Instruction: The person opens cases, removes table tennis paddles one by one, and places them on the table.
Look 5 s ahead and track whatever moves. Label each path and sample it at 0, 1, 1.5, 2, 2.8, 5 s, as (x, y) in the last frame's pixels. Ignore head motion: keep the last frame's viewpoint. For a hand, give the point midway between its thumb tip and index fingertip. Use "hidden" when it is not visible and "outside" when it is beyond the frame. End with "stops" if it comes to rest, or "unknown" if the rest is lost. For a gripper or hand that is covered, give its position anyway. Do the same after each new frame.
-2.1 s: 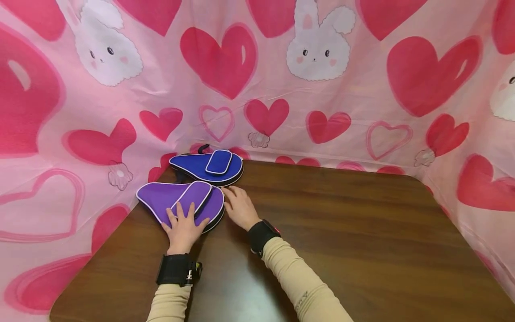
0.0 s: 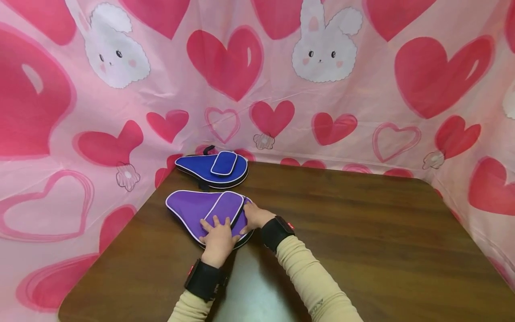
purple paddle case: (212, 216) (246, 223) (267, 223) (283, 213) (299, 204) (304, 206)
left hand: (231, 229) (265, 243) (282, 243) (287, 239) (292, 225) (293, 222)
right hand: (238, 222) (274, 237) (291, 241) (299, 237) (301, 226) (333, 240)

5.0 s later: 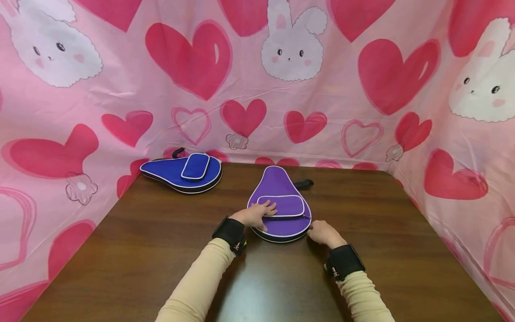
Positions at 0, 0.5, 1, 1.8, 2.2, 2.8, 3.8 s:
left hand: (270, 223) (269, 224) (274, 225) (288, 230) (288, 229) (283, 224) (265, 209)
right hand: (309, 238) (299, 249) (304, 239) (310, 229) (305, 241) (303, 238) (316, 231)

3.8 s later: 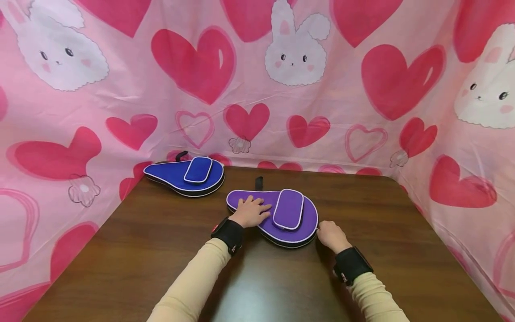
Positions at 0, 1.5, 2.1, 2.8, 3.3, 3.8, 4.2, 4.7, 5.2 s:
left hand: (268, 212) (269, 219) (266, 219) (271, 233) (272, 232) (272, 232) (270, 233) (280, 240) (284, 240)
right hand: (318, 235) (300, 250) (306, 242) (311, 217) (305, 229) unknown

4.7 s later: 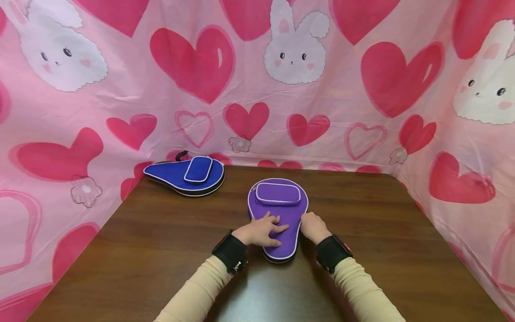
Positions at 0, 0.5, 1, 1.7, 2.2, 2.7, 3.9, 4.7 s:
left hand: (282, 238) (285, 239) (283, 239) (293, 235) (297, 232) (297, 233) (271, 224) (273, 224)
right hand: (301, 226) (304, 231) (303, 247) (308, 229) (316, 232) (317, 258) (321, 233) (310, 239)

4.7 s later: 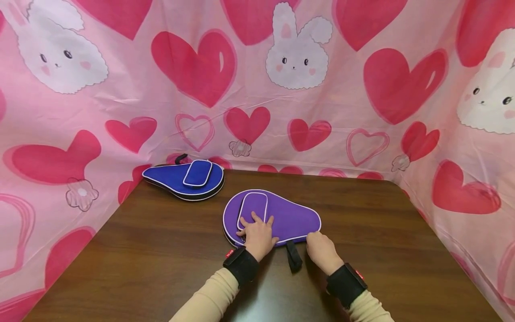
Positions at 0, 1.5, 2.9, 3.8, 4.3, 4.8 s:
purple paddle case: (269, 219) (266, 219) (286, 218) (284, 215) (275, 217) (258, 217)
left hand: (273, 230) (286, 255) (272, 245) (272, 241) (253, 199) (213, 207)
right hand: (310, 247) (280, 218) (286, 235) (288, 233) (250, 243) (241, 261)

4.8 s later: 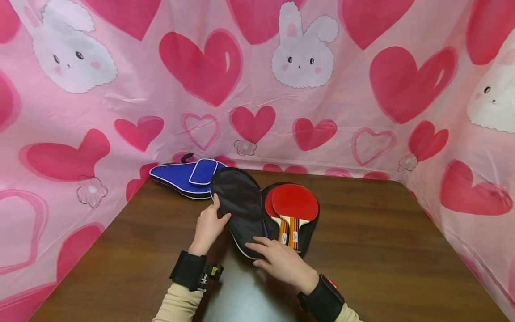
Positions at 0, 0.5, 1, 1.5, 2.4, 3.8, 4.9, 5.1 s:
purple paddle case: (262, 216) (260, 221) (260, 221) (260, 218) (260, 221) (255, 223) stops
red table tennis paddle: (295, 209) (295, 209) (295, 209) (295, 209) (298, 210) hidden (389, 207) (389, 205)
left hand: (218, 206) (209, 223) (210, 223) (229, 220) (267, 258) (267, 262) stops
right hand: (246, 259) (251, 272) (250, 273) (266, 228) (292, 223) unknown

